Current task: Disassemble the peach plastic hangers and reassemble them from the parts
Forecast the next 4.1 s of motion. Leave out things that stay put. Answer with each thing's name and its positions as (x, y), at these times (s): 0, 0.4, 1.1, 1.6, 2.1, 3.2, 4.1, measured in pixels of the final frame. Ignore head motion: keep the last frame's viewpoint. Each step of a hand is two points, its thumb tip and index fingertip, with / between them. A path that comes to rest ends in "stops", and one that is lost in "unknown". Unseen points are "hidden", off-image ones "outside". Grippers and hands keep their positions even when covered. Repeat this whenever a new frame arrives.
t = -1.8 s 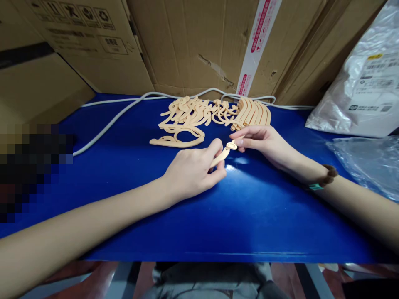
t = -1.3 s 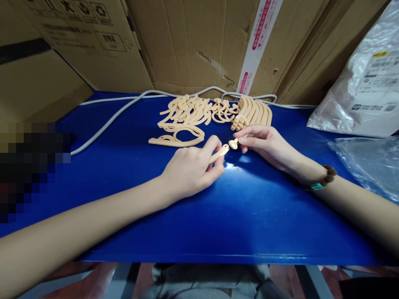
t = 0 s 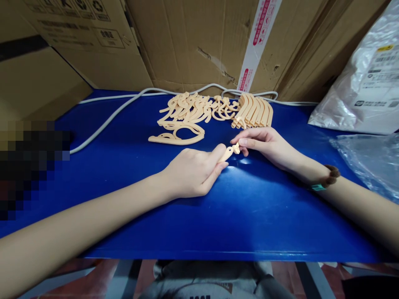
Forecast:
peach hanger hook: (237, 147) (243, 129) (243, 130) (247, 128) (248, 127) stops
left hand: (223, 163)/(221, 161) (224, 165)/(222, 162) (225, 167)/(222, 163) (226, 168)/(220, 163) (229, 166)/(219, 162) (232, 165)/(218, 162) (226, 163)/(223, 155)
right hand: (237, 143)/(230, 143) (239, 147)/(232, 149) (238, 149)/(234, 154) (237, 150)/(236, 153) (237, 148)/(237, 154) (240, 147)/(240, 155) (236, 149)/(236, 155)

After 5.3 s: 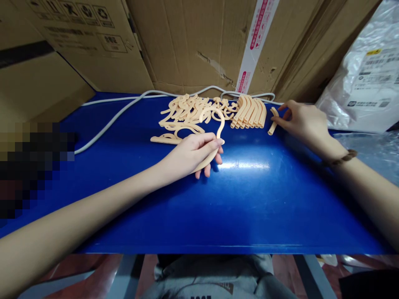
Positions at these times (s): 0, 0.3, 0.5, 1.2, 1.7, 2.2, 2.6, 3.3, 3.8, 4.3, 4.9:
peach hanger hook: (222, 118) (222, 121) (221, 122) (220, 124) (220, 124) (221, 123) (223, 125) (225, 124) (230, 126) stops
peach curved hanger arm: (203, 164) (198, 168) (197, 169) (197, 169) (197, 169) (197, 169) (198, 169) (202, 167) (205, 167) (196, 171) (196, 167)
peach curved hanger arm: (275, 120) (283, 127) (287, 141) (237, 147) (236, 150) (251, 152) (242, 150) (236, 156) (232, 159) (235, 154) (236, 153)
left hand: (223, 142)/(222, 152) (223, 142)/(222, 153) (223, 142)/(222, 153) (223, 143)/(225, 153) (222, 142)/(224, 153) (222, 143)/(227, 151) (223, 144)/(228, 153) (224, 145)/(222, 158) (225, 147)/(219, 164) (226, 147)/(234, 149) (223, 148)/(230, 154)
right hand: (274, 118)/(280, 112) (278, 127)/(283, 119) (273, 135)/(277, 133) (243, 150)/(233, 150) (238, 148)/(235, 153) (251, 144)/(248, 164) (233, 156)/(240, 164) (235, 163)/(243, 168) (230, 164)/(237, 164) (233, 158)/(236, 155) (233, 158)/(235, 153)

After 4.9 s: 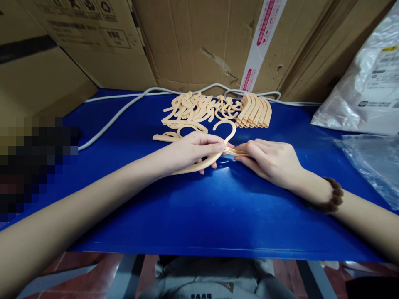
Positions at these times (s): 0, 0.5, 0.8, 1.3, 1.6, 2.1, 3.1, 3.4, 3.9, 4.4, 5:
peach hanger hook: (233, 126) (235, 125) (234, 124) (236, 121) (236, 122) (235, 120) (234, 125) (234, 125) (239, 133) (235, 131) (233, 130)
peach curved hanger arm: (198, 167) (200, 163) (200, 163) (200, 162) (200, 162) (202, 161) (213, 159) (219, 151) (195, 158) (195, 157) (199, 160)
peach curved hanger arm: (241, 153) (238, 156) (237, 157) (236, 156) (236, 157) (236, 156) (237, 158) (237, 157) (246, 155) (250, 140) (240, 134)
left hand: (227, 148)/(234, 154) (227, 148)/(233, 150) (228, 149)/(231, 150) (227, 147)/(234, 147) (228, 148)/(234, 147) (228, 148)/(233, 146) (223, 149)/(224, 163) (222, 151)/(221, 164) (225, 161)/(218, 164) (226, 158)/(213, 163) (228, 164)/(216, 164)
right hand: (237, 158)/(239, 153) (237, 162)/(237, 156) (236, 162)/(237, 158) (236, 163)/(239, 160) (236, 163)/(237, 159) (236, 163)/(236, 160) (236, 162)/(237, 161) (235, 162)/(235, 159) (235, 162)/(238, 157) (241, 158)/(238, 153) (239, 155)/(235, 146)

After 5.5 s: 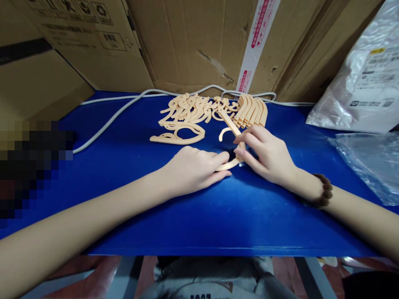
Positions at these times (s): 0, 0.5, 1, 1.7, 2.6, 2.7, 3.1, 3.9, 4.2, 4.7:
peach hanger hook: (227, 130) (232, 140) (235, 147) (234, 146) (234, 146) (234, 146) (234, 146) (234, 145) (233, 140) (242, 134)
peach curved hanger arm: (221, 167) (227, 167) (231, 162) (235, 162) (235, 162) (235, 162) (235, 162) (237, 162) (229, 161) (227, 161)
peach curved hanger arm: (234, 128) (233, 133) (236, 140) (235, 141) (235, 141) (235, 141) (235, 141) (234, 141) (237, 136) (247, 129)
peach wavy hanger clip piece: hidden hidden hidden hidden (192, 99) (204, 96) (236, 128) (222, 158) (213, 153) (213, 145)
left hand: (228, 171)/(218, 165) (228, 171)/(218, 167) (223, 163)/(219, 162) (184, 115)/(174, 116) (179, 102)/(175, 106) (184, 102)/(178, 104) (208, 126)/(201, 130) (224, 142)/(211, 155) (233, 151)/(205, 155) (223, 144)/(204, 157)
right hand: (236, 149)/(235, 146) (249, 144)/(241, 145) (246, 143)/(239, 140) (245, 142)/(239, 141) (243, 141)/(239, 136) (243, 139)/(240, 127) (251, 130)/(249, 118) (228, 166)/(232, 157) stops

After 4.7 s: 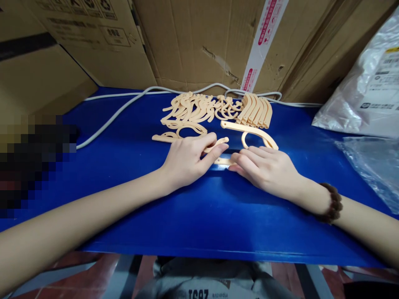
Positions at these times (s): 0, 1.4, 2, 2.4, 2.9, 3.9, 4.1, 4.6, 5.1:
peach hanger hook: (245, 135) (247, 132) (249, 132) (247, 133) (245, 135) (240, 139) (241, 136) (243, 134) (235, 132)
peach curved hanger arm: (251, 130) (252, 127) (255, 126) (253, 127) (250, 130) (245, 135) (246, 131) (248, 130) (238, 126)
peach wavy hanger clip piece: (215, 145) (220, 149) (218, 150) (213, 155) (215, 158) (216, 161) (211, 163) (210, 162) (208, 166)
left hand: (226, 145)/(206, 157) (220, 148)/(212, 158) (216, 147)/(208, 161) (222, 165)/(204, 164) (220, 162)/(205, 158) (220, 162)/(201, 161) (219, 163)/(204, 161) (217, 161)/(203, 161) (212, 168)/(203, 165)

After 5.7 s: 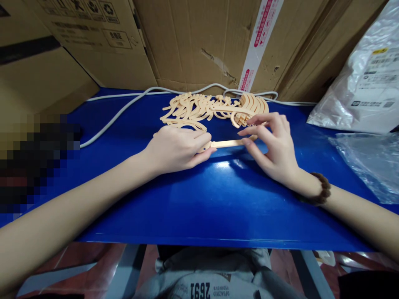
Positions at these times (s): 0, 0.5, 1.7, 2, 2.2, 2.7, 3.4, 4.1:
peach hanger hook: (234, 115) (234, 135) (234, 131) (235, 128) (235, 127) (239, 123) stops
peach curved hanger arm: (232, 143) (231, 148) (230, 163) (230, 160) (228, 158) stops
peach curved hanger arm: (236, 110) (233, 130) (235, 124) (237, 120) (238, 120) (245, 117) stops
peach wavy hanger clip piece: (206, 146) (203, 148) (206, 148) (215, 137) (216, 134) (218, 139) (218, 144) (224, 151)
left hand: (212, 147)/(199, 148) (211, 147)/(199, 148) (206, 155)/(208, 154) (207, 148)/(214, 151) (203, 144)/(214, 147) (196, 144)/(216, 148) (212, 157)/(215, 152) (213, 156)/(219, 152)

